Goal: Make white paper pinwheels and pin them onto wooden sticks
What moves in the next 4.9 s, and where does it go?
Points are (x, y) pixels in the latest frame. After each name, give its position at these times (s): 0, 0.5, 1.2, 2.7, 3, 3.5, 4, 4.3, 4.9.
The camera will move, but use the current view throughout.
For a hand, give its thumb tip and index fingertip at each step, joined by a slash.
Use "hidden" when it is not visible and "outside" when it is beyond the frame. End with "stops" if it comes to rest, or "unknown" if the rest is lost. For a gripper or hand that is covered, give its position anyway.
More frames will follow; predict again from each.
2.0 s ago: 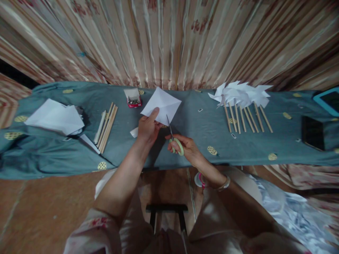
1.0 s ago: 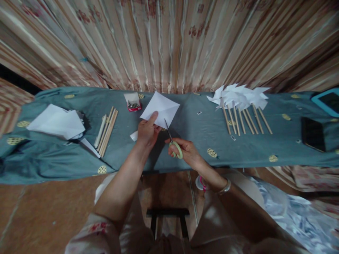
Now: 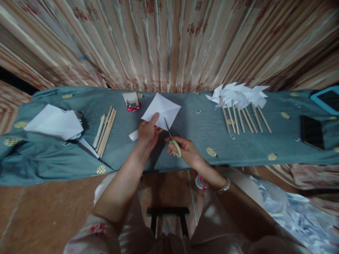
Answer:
creased white paper square: (161, 111) (162, 112) (163, 113) (163, 113) (163, 113) (163, 114) (156, 110) (163, 114) (178, 125)
scissors with pale green handles: (172, 140) (172, 139) (172, 139) (173, 139) (172, 139) (173, 139) (176, 143) (191, 132) (198, 124)
left hand: (161, 112)/(157, 114) (162, 113)/(159, 115) (162, 113)/(160, 116) (162, 114)/(160, 116) (162, 114)/(160, 116) (162, 114)/(160, 117) (155, 111)/(153, 111) (163, 115)/(160, 114) (173, 118)/(174, 122)
right hand: (168, 145)/(165, 143) (167, 145)/(165, 142) (167, 146)/(166, 143) (167, 145)/(167, 143) (167, 145)/(167, 144) (167, 146)/(167, 145) (172, 149)/(171, 149) (186, 136)/(185, 136) (187, 133)/(192, 127)

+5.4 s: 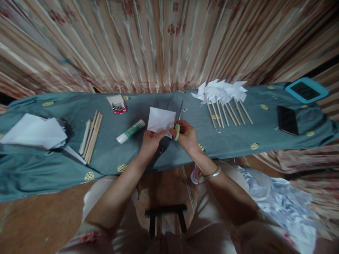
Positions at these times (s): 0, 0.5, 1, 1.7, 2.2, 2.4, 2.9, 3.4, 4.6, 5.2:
creased white paper square: (162, 121) (150, 116) (148, 114) (149, 115) (150, 115) (150, 115) (149, 116) (150, 115) (154, 117) (155, 118)
scissors with pale green handles: (179, 123) (173, 129) (168, 142) stops
left hand: (169, 130)/(166, 128) (157, 121)/(152, 119) (155, 119)/(148, 118) (155, 121)/(149, 121) (156, 121)/(149, 121) (156, 122)/(150, 123) (156, 123)/(152, 126) (156, 123)/(152, 125) (158, 125)/(156, 124) (159, 126)/(156, 124)
right hand: (168, 130)/(173, 124) (165, 134)/(167, 133) (166, 150)/(165, 149) (165, 149)/(165, 149) (165, 149)/(165, 148) (165, 148)/(165, 148) (164, 149)/(164, 148) (164, 151)/(164, 147) stops

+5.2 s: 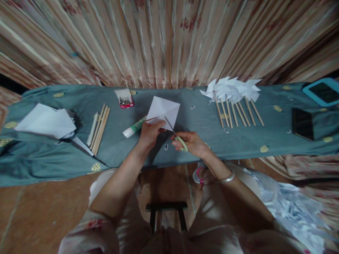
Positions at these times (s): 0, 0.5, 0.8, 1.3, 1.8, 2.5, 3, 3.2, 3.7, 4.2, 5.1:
creased white paper square: (163, 114) (162, 113) (162, 113) (154, 108) (163, 116) (176, 129) (177, 121) (179, 121) (179, 118) (160, 115) (151, 108)
scissors with pale green handles: (176, 136) (175, 136) (175, 136) (173, 138) (190, 117) (195, 109) (197, 107) (201, 108) (202, 112) (190, 112) (170, 138)
left hand: (167, 122)/(163, 120) (167, 121)/(163, 119) (167, 120)/(163, 119) (159, 111)/(154, 110) (166, 119)/(162, 117) (174, 132)/(172, 131) (166, 128)/(165, 132) (164, 128)/(163, 131) (176, 132)/(175, 127) (156, 115)/(157, 110) (147, 108)/(149, 107)
right hand: (171, 145)/(171, 141) (170, 145)/(172, 141) (170, 146)/(171, 141) (168, 147)/(170, 145) (185, 121)/(183, 123) (183, 116)/(188, 112) (185, 112)/(191, 110) (189, 114)/(193, 111) (190, 114)/(195, 113) (180, 115)/(182, 116) (165, 144)/(165, 143)

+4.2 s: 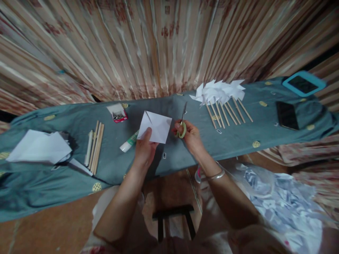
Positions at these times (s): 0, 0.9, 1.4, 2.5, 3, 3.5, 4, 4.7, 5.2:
creased white paper square: (155, 127) (145, 121) (146, 122) (146, 123) (147, 123) (149, 124) (151, 125) stops
scissors with pale green handles: (182, 121) (166, 149) stops
left hand: (151, 128)/(151, 123) (141, 122)/(143, 120) (143, 122)/(144, 122) (142, 125)/(144, 123) (143, 125)/(144, 123) (145, 125)/(146, 123) (147, 126)/(149, 124) stops
right hand: (173, 126)/(176, 125) (163, 156)/(162, 153) (162, 157)/(163, 155) (161, 160)/(163, 155) (161, 159)/(163, 155) stops

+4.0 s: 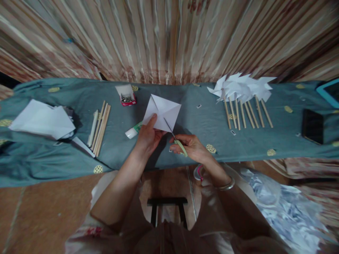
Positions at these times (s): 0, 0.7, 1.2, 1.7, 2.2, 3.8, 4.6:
creased white paper square: (162, 113) (162, 114) (162, 114) (153, 109) (166, 115) (176, 120) (162, 110)
scissors with pale green handles: (175, 139) (176, 139) (176, 139) (181, 141) (201, 126) (199, 123) (183, 142)
left hand: (157, 114)/(159, 112) (159, 112)/(160, 112) (157, 114)/(159, 111) (150, 109)/(151, 106) (163, 114)/(164, 112) unknown
right hand: (168, 150)/(171, 145) (168, 150)/(171, 145) (167, 150)/(171, 146) (178, 151)/(179, 149) (194, 130)/(193, 132) (185, 128)/(191, 125) (179, 151)/(179, 150)

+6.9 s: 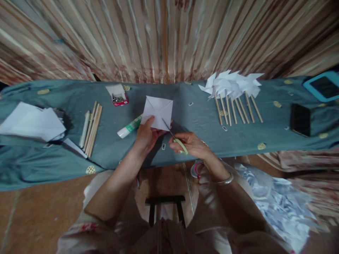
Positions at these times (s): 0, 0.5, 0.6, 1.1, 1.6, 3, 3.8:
creased white paper square: (157, 113) (159, 114) (159, 115) (160, 115) (160, 116) (158, 113) (172, 129)
scissors with pale green handles: (175, 138) (175, 137) (175, 137) (174, 137) (174, 137) (192, 133) (199, 127)
left hand: (154, 117)/(162, 113) (156, 118)/(162, 114) (156, 118)/(162, 115) (156, 119)/(162, 115) (156, 119)/(163, 115) (154, 116)/(157, 111) (171, 131)/(177, 129)
right hand: (167, 147)/(172, 147) (167, 147)/(171, 146) (167, 147)/(171, 146) (167, 147)/(171, 145) (167, 147)/(172, 146) (187, 139)/(193, 132) (201, 133)/(205, 125)

